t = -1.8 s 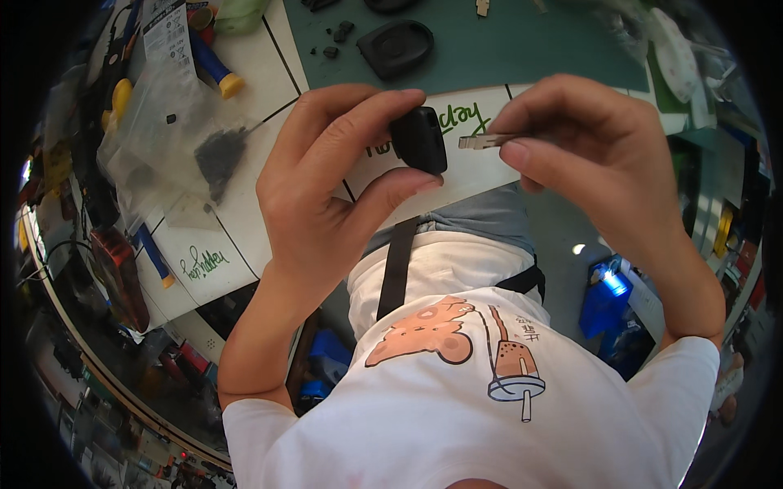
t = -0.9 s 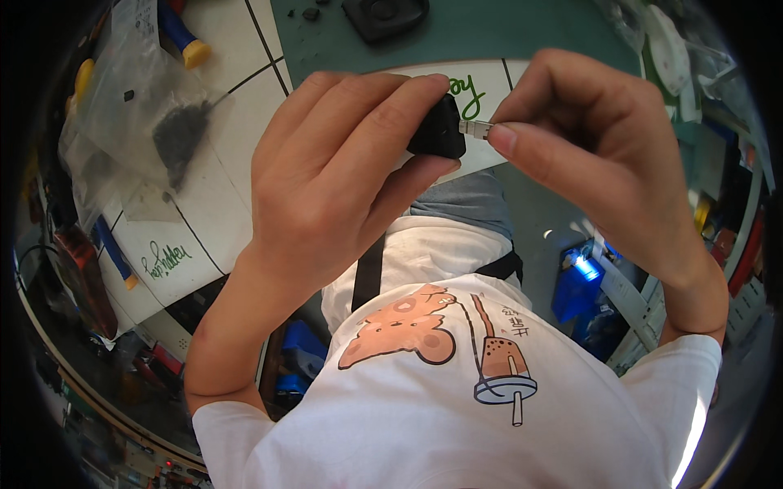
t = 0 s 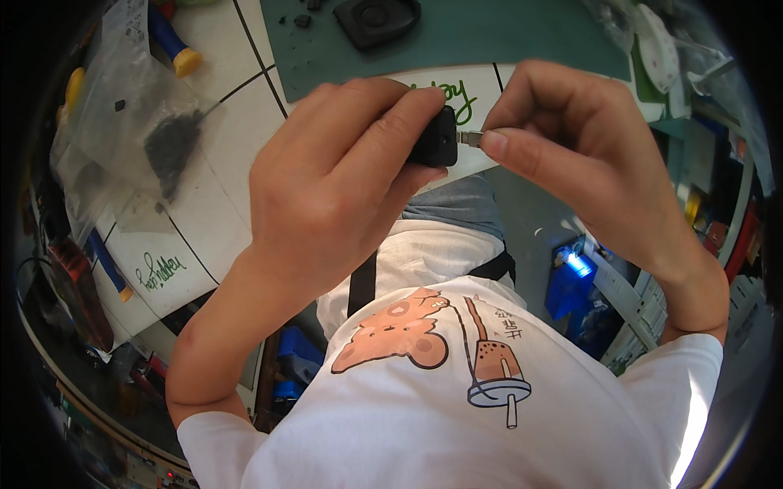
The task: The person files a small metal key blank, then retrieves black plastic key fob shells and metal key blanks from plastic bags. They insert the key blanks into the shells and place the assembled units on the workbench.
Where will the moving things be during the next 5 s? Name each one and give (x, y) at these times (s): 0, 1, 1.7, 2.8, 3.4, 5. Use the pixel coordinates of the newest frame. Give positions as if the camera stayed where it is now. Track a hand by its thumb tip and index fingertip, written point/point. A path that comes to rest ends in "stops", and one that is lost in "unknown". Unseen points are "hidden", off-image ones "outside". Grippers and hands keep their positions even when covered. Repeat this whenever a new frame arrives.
black plastic key fob shell: (436, 139) (435, 140) (438, 150) (429, 133) (340, 152) hidden
left hand: (412, 164)/(432, 96) (419, 169)/(437, 100) (425, 184)/(443, 106) (432, 164)/(428, 91) (380, 156)/(369, 118) (534, 88)/(547, 47)
right hand: (493, 146)/(503, 151) (482, 145)/(498, 148) (498, 147)/(504, 167) (500, 141)/(510, 141) (351, 174)/(334, 142) (562, 38)/outside

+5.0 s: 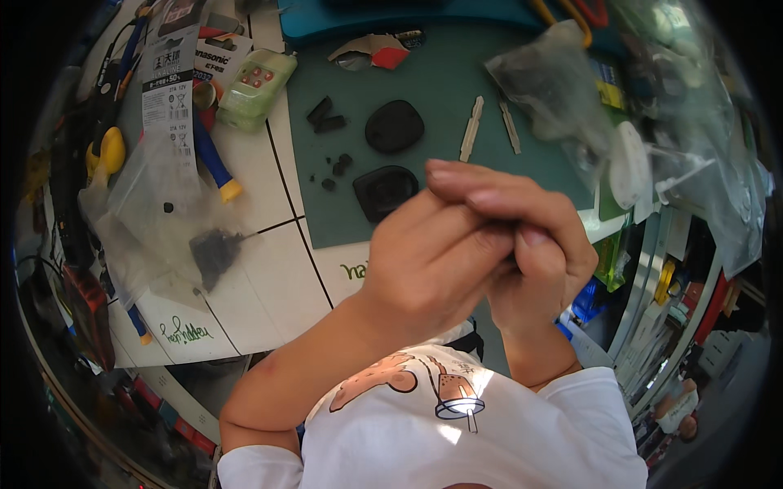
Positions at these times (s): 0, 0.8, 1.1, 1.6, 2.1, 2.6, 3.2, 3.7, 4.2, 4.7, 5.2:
black plastic key fob shell: hidden hidden hidden (518, 195) (575, 329) (498, 359) (402, 351) (414, 328) hidden hidden hidden
metal key blank: hidden hidden hidden hidden (521, 363) (450, 321) (382, 308) hidden hidden hidden hidden
left hand: (491, 250)/(503, 228) (435, 277)/(486, 260) (480, 316)/(480, 288) (498, 215)/(505, 197) (504, 387)/(484, 359) (424, 332)/(423, 321) (376, 313)/(364, 305) (384, 299)/(382, 291) (371, 323)/(370, 308) (364, 328)/(363, 321) (361, 333)/(363, 326)
right hand: (513, 230)/(467, 194) (495, 248)/(481, 238) (497, 261)/(479, 246) (571, 194)/(508, 156) (637, 316)/(555, 322) (450, 365)/(468, 341) (384, 347)/(385, 338) (397, 326)/(410, 318) (403, 359)/(387, 339) (406, 374)/(393, 355) (394, 382)/(381, 354)

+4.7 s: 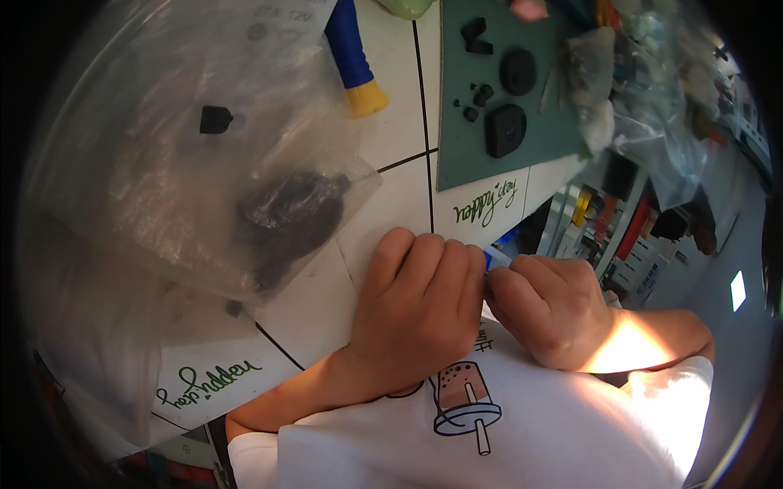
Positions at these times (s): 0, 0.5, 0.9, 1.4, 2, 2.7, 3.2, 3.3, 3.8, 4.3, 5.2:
black plastic key fob shell: hidden hidden (545, 275) (555, 266) (561, 297) (535, 245) (525, 249) (523, 263) (521, 237) (485, 189) (471, 124)
metal key blank: hidden hidden (489, 256) (520, 295) (526, 302) hidden hidden hidden hidden (453, 204) hidden
left hand: (456, 277)/(457, 270) (453, 283)/(457, 275) (458, 265)/(462, 254) (514, 319)/(496, 316) (521, 322)/(505, 317) (479, 237)/(493, 228) (468, 254)/(476, 229) (473, 260)/(480, 232) (468, 261)/(474, 245) (437, 231)/(441, 221) (415, 169)/(426, 152)
right hand: (506, 308)/(503, 293) (498, 320)/(495, 296) (568, 287)/(519, 243) (592, 272)/(552, 242) (568, 292)/(553, 275) (511, 249)/(540, 241) (502, 250)/(522, 246) (501, 258)/(519, 255) (497, 271)/(512, 232) unknown

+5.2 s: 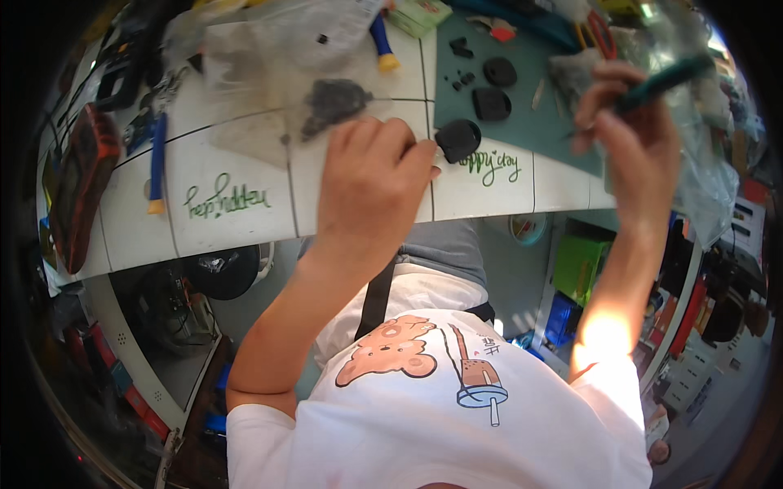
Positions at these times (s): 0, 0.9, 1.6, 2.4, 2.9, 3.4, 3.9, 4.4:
black plastic key fob shell: (459, 139) (439, 186) (446, 175) (462, 181) (409, 231) (360, 217) (381, 228) (383, 238)
green and black screwdriver: (646, 90) (545, 249) (520, 258) (468, 198) (424, 247) (414, 254) (405, 260) (388, 267)
left hand: (411, 176)/(415, 155) (397, 218)/(401, 193) (434, 208)/(430, 198) (436, 213)/(442, 175) (402, 251)/(396, 220) (352, 245)/(349, 204) (372, 259)/(365, 216) (371, 266)/(367, 224)
right hand: (597, 99)/(583, 64) (461, 210)/(467, 192) (445, 251)/(467, 202) (560, 247)/(502, 190) (482, 281)/(442, 227) (397, 277)/(372, 232) (405, 276)/(397, 258) (394, 272)/(381, 270)

